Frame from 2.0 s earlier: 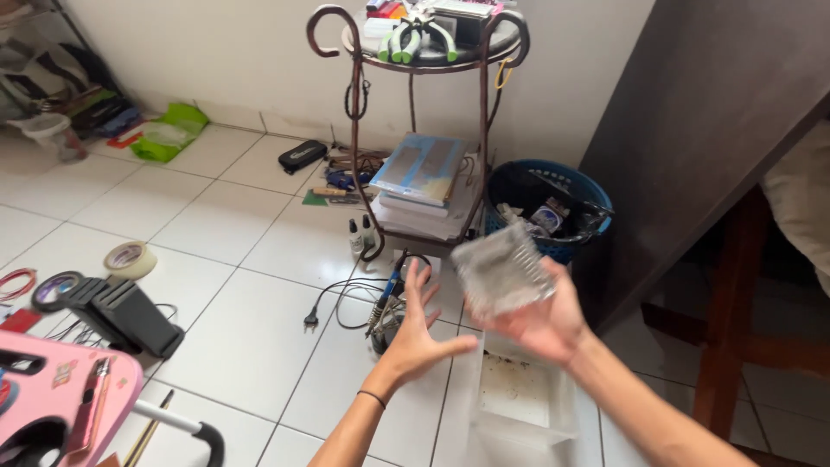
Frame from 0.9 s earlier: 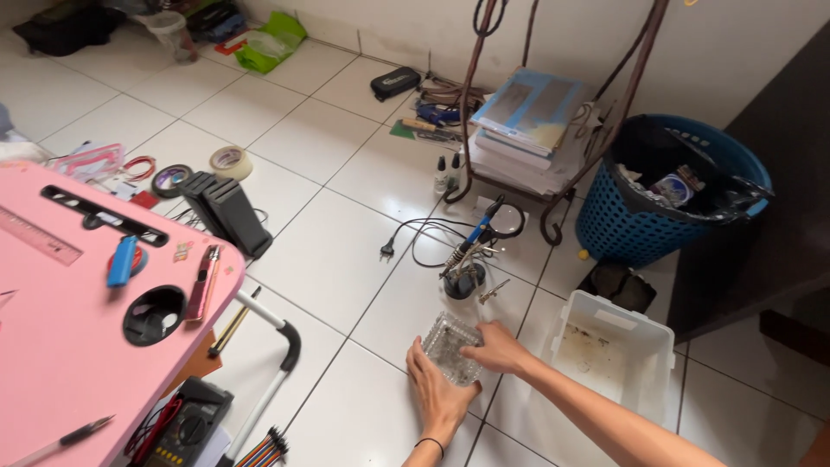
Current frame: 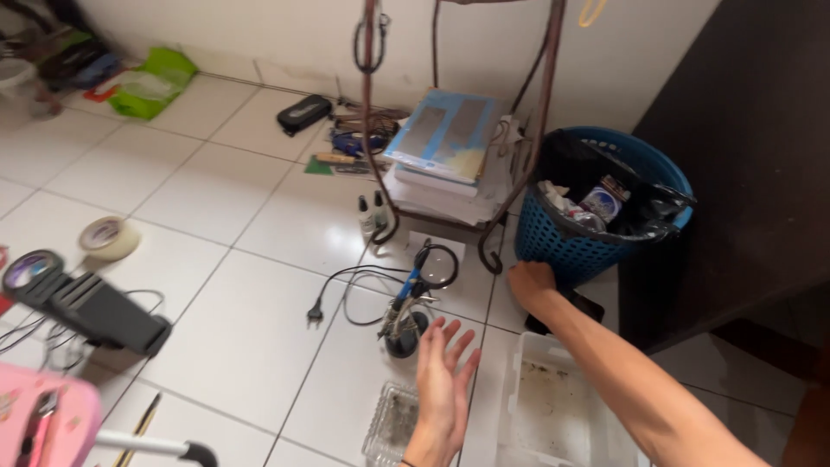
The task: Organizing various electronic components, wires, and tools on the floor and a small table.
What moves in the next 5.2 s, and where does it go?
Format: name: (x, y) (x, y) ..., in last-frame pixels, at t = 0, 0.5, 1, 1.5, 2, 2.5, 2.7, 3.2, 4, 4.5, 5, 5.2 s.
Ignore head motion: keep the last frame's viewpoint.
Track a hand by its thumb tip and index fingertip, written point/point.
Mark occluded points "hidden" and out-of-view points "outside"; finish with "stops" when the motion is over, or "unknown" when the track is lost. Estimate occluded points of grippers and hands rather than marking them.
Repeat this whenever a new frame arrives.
small yellow scrap: (517, 279) (512, 275) (597, 224) hidden hidden hidden hidden hidden hidden hidden hidden hidden
pair of small spray bottles with black caps: (371, 218) (371, 218) (371, 218) (371, 218) (371, 218) (371, 218) (371, 218) (371, 220) (372, 223) (375, 222) (290, 261) (294, 293)
left hand: (434, 330)/(445, 319) (447, 314)/(463, 307) (441, 303)/(457, 298) (410, 313)/(425, 306) (389, 340)/(388, 325) (271, 457)/(268, 420) (268, 423)/(268, 399) (315, 330)/(317, 328) (266, 335)/(295, 336) (265, 336)/(295, 338) (262, 297)/(253, 286) (251, 295)/(283, 269)
right hand: (522, 280)/(520, 283) (523, 283)/(517, 281) (610, 222)/(593, 231) (630, 198)/(631, 187) (493, 289)/(497, 305) (363, 369)/(362, 372) (354, 342)/(357, 342) (353, 230)/(345, 226) (374, 208)/(374, 212) (376, 208)/(374, 215) (308, 257)/(277, 248) (310, 288)/(270, 280)

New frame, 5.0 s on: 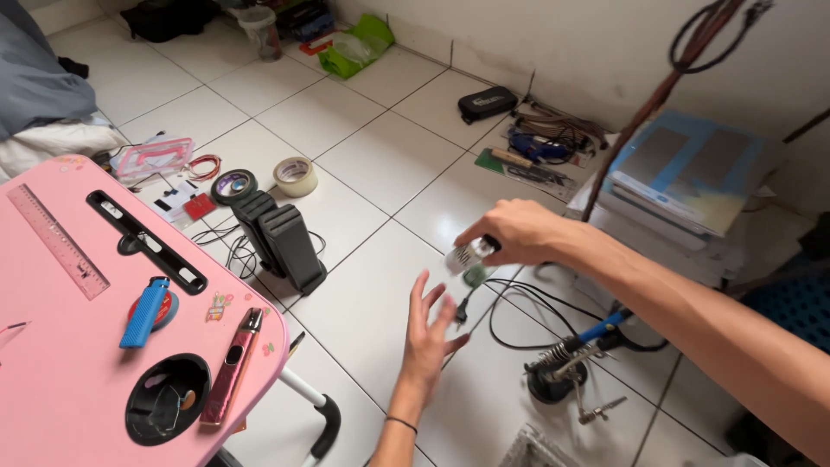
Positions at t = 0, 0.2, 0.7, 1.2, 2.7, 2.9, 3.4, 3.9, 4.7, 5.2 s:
pair of small spray bottles with black caps: (469, 262) (488, 307) (625, 346) (727, 380) hidden hidden hidden hidden outside outside
left hand: (444, 295)/(423, 274) (452, 295)/(475, 272) (566, 343)/(593, 321) (752, 427)/(721, 380) unknown
right hand: (490, 264)/(460, 243) (509, 308)/(465, 282) (643, 387)/(637, 302) (741, 413)/(725, 359) unknown

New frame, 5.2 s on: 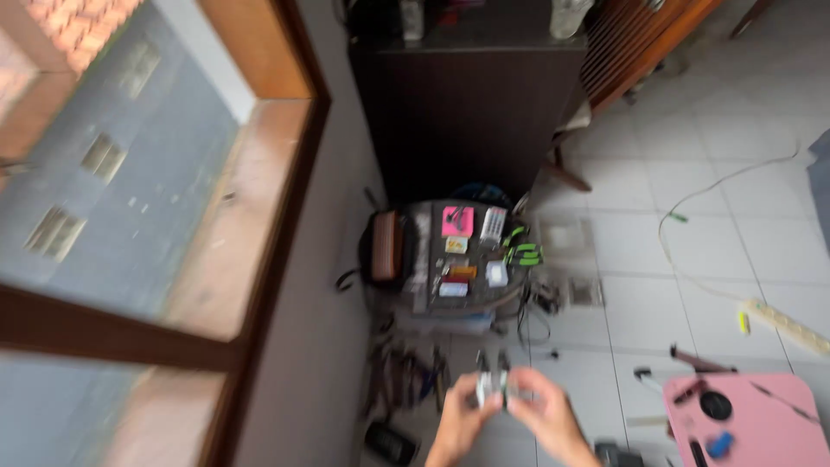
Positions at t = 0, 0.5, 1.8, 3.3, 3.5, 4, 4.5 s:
pair of small spray bottles with black caps: (492, 383) (472, 358) (465, 340) stops
blue glue gun with black cord: (425, 383) (425, 383) (420, 367) (412, 373) stops
left hand: (498, 407)/(492, 388) (473, 363)/(466, 348) (434, 382)/(435, 365) (417, 384)/(413, 381) (418, 385)/(408, 374) (418, 384)/(412, 395) (416, 390)/(403, 383)
right hand: (511, 410)/(511, 381) (480, 367)/(480, 353) (467, 372)/(471, 376) (442, 394)/(447, 366) stops

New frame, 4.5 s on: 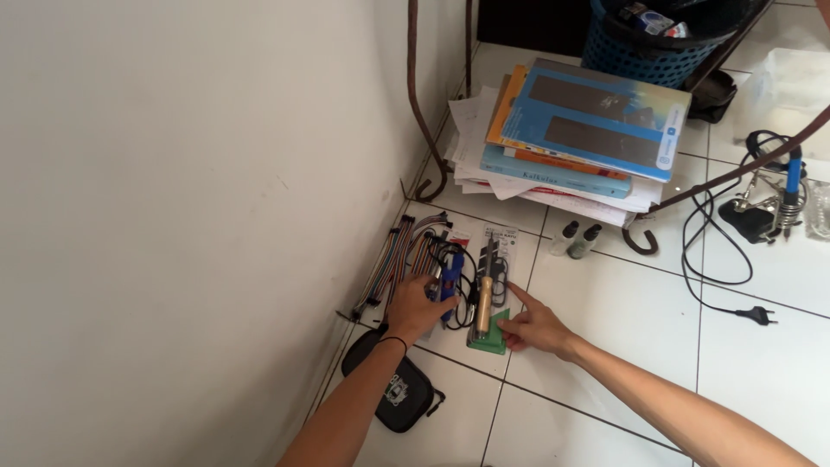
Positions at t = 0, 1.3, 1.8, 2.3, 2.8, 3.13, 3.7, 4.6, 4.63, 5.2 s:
black zippered case: (389, 381) (393, 385) (383, 370) (381, 367) hidden hidden hidden hidden hidden hidden
left hand: (460, 303)/(436, 288) (370, 418)/(410, 368) (371, 401)/(397, 346) (430, 363)/(445, 342) (719, 340)/(729, 330) outside outside outside outside outside
right hand: (500, 323)/(512, 283) (437, 407)/(449, 394) (445, 397)/(433, 371) (526, 371)/(508, 362) (826, 431)/(797, 394) outside outside outside outside outside

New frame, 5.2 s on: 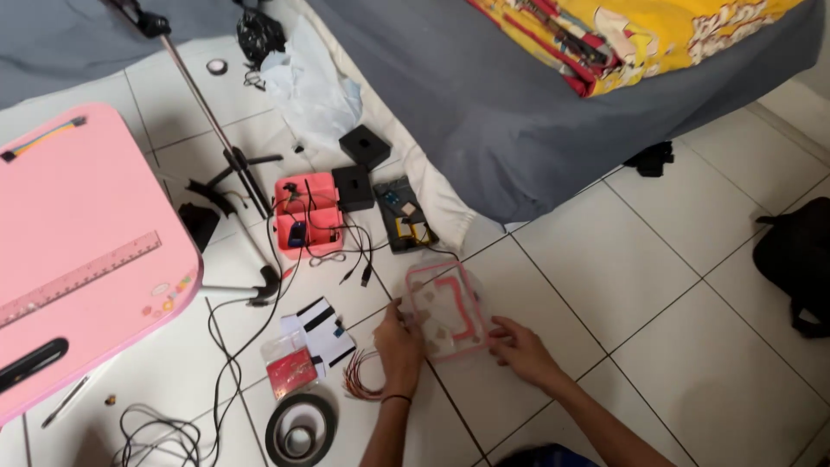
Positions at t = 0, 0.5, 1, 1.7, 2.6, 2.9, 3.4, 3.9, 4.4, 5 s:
left hand: (410, 319)/(400, 300) (424, 347)/(403, 320) (451, 339)/(439, 322) (474, 353)/(473, 314) outside unknown
right hand: (492, 341)/(492, 319) (539, 339)/(539, 325) (536, 385)/(558, 389) (521, 346)/(519, 353) outside unknown

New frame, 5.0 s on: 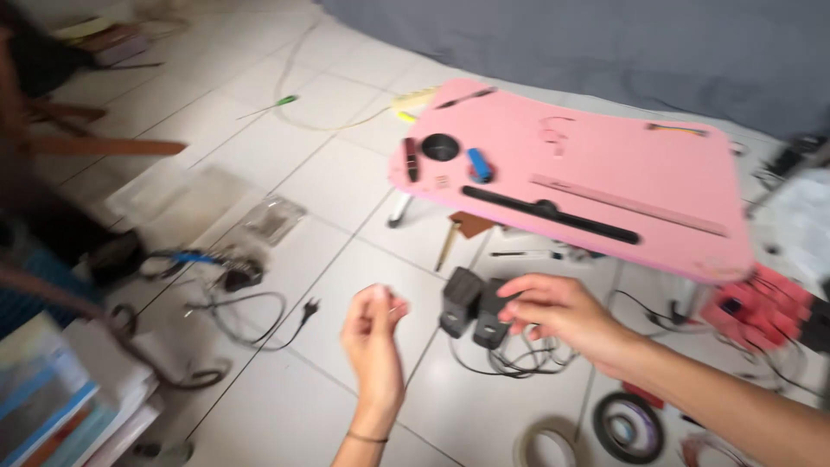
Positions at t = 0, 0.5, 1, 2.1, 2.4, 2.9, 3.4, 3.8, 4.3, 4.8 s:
blue lighter: (479, 163) (479, 163) (479, 163) (514, 159) (361, 190) outside outside outside outside outside
left hand: (382, 296)/(389, 290) (667, 300)/(675, 304) (647, 321)/(651, 338) (501, 175)/(493, 156) (315, 213)/(294, 182) outside unknown
right hand: (514, 310)/(501, 309) (818, 423)/(797, 422) (788, 416)/(767, 459) (540, 157)/(542, 113) (379, 192)/(364, 168) outside outside outside outside outside

